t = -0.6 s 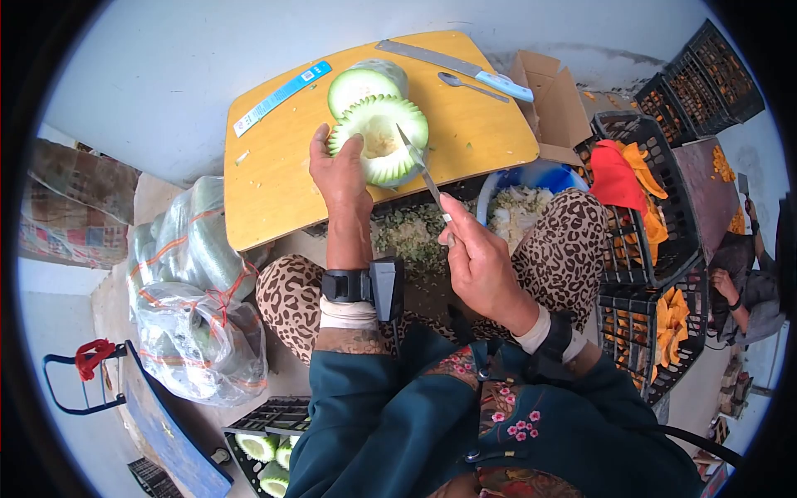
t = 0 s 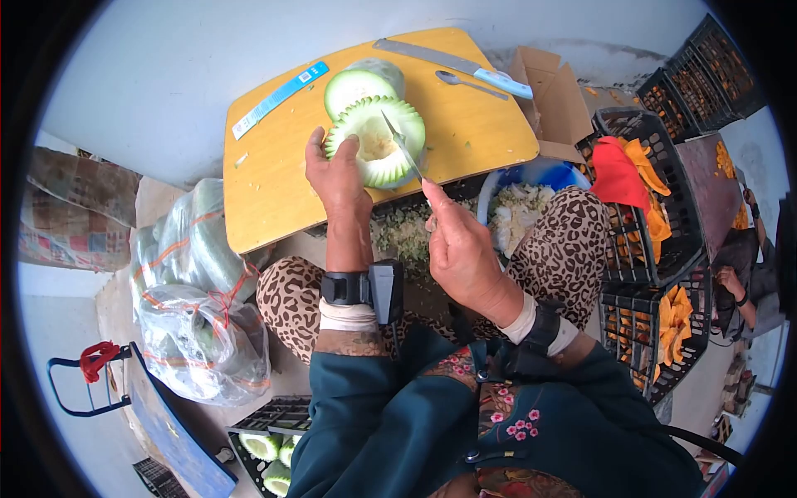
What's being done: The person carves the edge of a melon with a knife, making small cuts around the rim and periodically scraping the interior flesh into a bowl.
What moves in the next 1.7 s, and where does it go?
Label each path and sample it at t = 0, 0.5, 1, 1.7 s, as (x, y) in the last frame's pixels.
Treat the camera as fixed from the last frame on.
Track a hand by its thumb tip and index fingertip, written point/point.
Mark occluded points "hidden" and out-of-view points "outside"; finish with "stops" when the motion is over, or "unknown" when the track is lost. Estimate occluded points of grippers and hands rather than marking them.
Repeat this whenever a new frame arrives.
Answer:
small carving knife: (410, 159) (436, 212) (451, 193) (433, 190)
right hand: (439, 229)/(432, 180) (467, 264)/(454, 229) (476, 253)/(471, 214) (466, 256)/(457, 217)

